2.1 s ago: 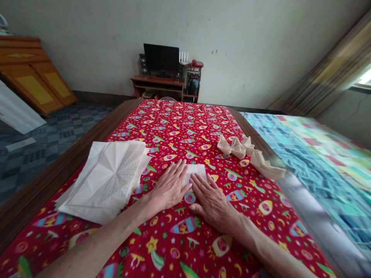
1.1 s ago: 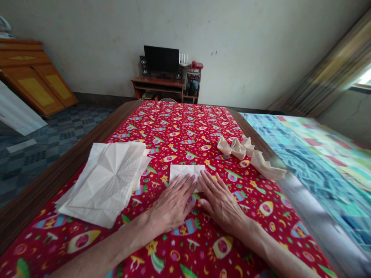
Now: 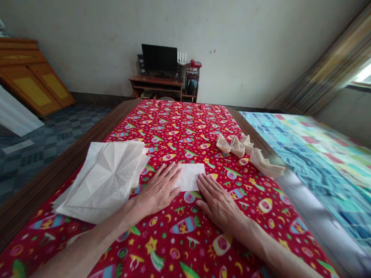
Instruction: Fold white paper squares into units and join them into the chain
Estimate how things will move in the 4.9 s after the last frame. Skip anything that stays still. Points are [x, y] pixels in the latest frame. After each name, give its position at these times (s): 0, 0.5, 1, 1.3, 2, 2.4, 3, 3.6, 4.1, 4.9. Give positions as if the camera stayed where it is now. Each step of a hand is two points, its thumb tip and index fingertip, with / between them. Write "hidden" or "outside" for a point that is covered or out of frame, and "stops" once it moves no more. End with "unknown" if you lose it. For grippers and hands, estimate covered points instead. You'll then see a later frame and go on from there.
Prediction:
white folded paper sheet: [187, 177] [187, 177] [191, 180] [188, 184] [189, 184] [188, 180] [188, 180] [189, 182] stops
left hand: [180, 189]/[183, 171] [171, 189]/[182, 185] [185, 197]/[187, 192] [178, 192]/[185, 189] [178, 193]/[179, 195] [178, 185]/[174, 190] [180, 181]/[174, 187] [181, 184]/[173, 189] [180, 182]/[172, 187] [189, 191]/[195, 184]
right hand: [198, 201]/[196, 181] [202, 192]/[196, 181] [197, 196]/[191, 194] [200, 194]/[191, 194] [205, 193]/[199, 192] [203, 186]/[206, 194] [202, 181]/[204, 182] [202, 182]/[207, 190] [202, 182]/[206, 188] [202, 182]/[205, 187]

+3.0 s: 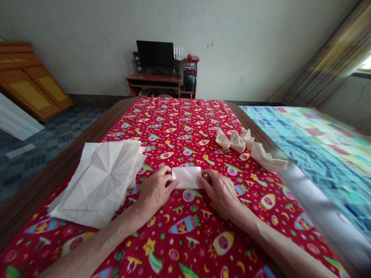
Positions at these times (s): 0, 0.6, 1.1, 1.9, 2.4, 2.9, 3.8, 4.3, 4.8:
white folded paper sheet: [187, 178] [188, 180] [188, 180] [190, 179] [189, 179] [190, 179] [188, 179] [188, 178] [205, 160]
left hand: [178, 179]/[173, 185] [179, 182]/[171, 188] [179, 180]/[170, 186] [188, 189]/[194, 182] [192, 203]/[201, 187] [193, 203]/[201, 186] [168, 205]/[179, 190] [168, 198]/[176, 190] [163, 193]/[173, 185]
right hand: [201, 179]/[203, 179] [201, 180]/[206, 188] [201, 179]/[205, 185] [202, 179]/[205, 185] [201, 179]/[205, 186] [202, 183]/[203, 187] [207, 205]/[199, 189] [201, 184]/[205, 186] [216, 172]/[218, 178]

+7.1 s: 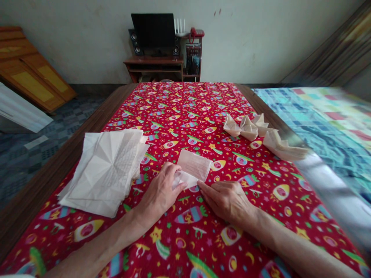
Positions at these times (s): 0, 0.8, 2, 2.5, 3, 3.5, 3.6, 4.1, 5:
white folded paper sheet: [191, 170] [190, 170] [190, 170] [188, 170] [190, 169] [197, 170] [199, 173] [198, 172] [192, 167]
left hand: [183, 182]/[182, 173] [191, 193]/[199, 184] [170, 198]/[188, 189] [156, 203]/[178, 194] [183, 192]/[192, 184] [180, 174]/[187, 172] [183, 173]/[189, 171] [174, 189]/[192, 179] [177, 189]/[192, 181]
right hand: [205, 191]/[201, 188] [204, 191]/[203, 190] [206, 189]/[203, 187] [206, 189]/[202, 187] [207, 186]/[202, 183] [210, 176]/[208, 157] [213, 182]/[216, 156] [211, 196]/[201, 188] [198, 170]/[203, 175]

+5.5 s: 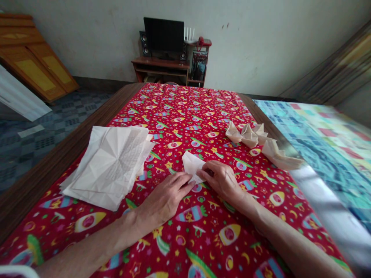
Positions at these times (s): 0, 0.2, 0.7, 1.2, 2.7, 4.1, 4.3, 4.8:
left hand: [183, 191]/[197, 184] [183, 192]/[199, 184] [186, 194]/[201, 186] [184, 192]/[199, 184] [190, 201]/[198, 182] [188, 168]/[192, 153] [187, 167]/[190, 154] [188, 161]/[188, 157]
right hand: [200, 172]/[204, 176] [200, 172]/[204, 175] [201, 188]/[191, 178] [205, 206]/[202, 183] [208, 196]/[202, 187] [213, 167]/[210, 165] [212, 158]/[207, 158] [215, 156]/[207, 158]

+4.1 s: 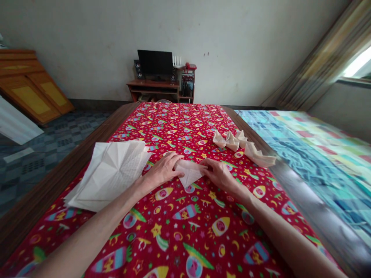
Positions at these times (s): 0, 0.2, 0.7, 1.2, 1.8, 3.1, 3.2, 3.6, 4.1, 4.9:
left hand: [182, 173]/[185, 160] [181, 172]/[183, 160] [182, 167]/[181, 163] [183, 168]/[184, 160] [180, 169]/[175, 169] [178, 169]/[177, 172] [177, 170]/[176, 174] [171, 178]/[178, 175] [196, 184]/[200, 171] [183, 188]/[189, 175]
right hand: [203, 170]/[200, 168] [202, 163]/[198, 163] [204, 160]/[198, 163] [197, 169]/[196, 159] [200, 166]/[202, 168] [201, 165]/[201, 168] [202, 165]/[201, 169] [204, 171]/[201, 172] [205, 175]/[200, 174] [205, 183]/[199, 171]

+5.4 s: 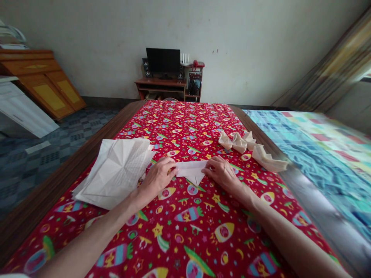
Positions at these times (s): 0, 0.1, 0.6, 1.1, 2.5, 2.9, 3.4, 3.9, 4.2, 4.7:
white folded paper sheet: [192, 171] [192, 171] [194, 170] [195, 167] [193, 166] [193, 167] [193, 167] [195, 165] stops
left hand: [178, 170]/[179, 168] [181, 169]/[180, 160] [184, 174]/[185, 158] [185, 167]/[188, 157] [182, 172]/[181, 175] [180, 168]/[177, 172] [179, 167]/[178, 167] [197, 181]/[201, 171] [198, 184]/[202, 172] [197, 184]/[201, 173]
right hand: [204, 170]/[208, 170] [203, 169]/[206, 165] [204, 170]/[203, 157] [206, 167]/[208, 167] [207, 172]/[207, 176] [208, 169]/[210, 173] [207, 169]/[212, 175] [206, 168]/[211, 174] [207, 169]/[211, 174] [199, 185]/[193, 169]

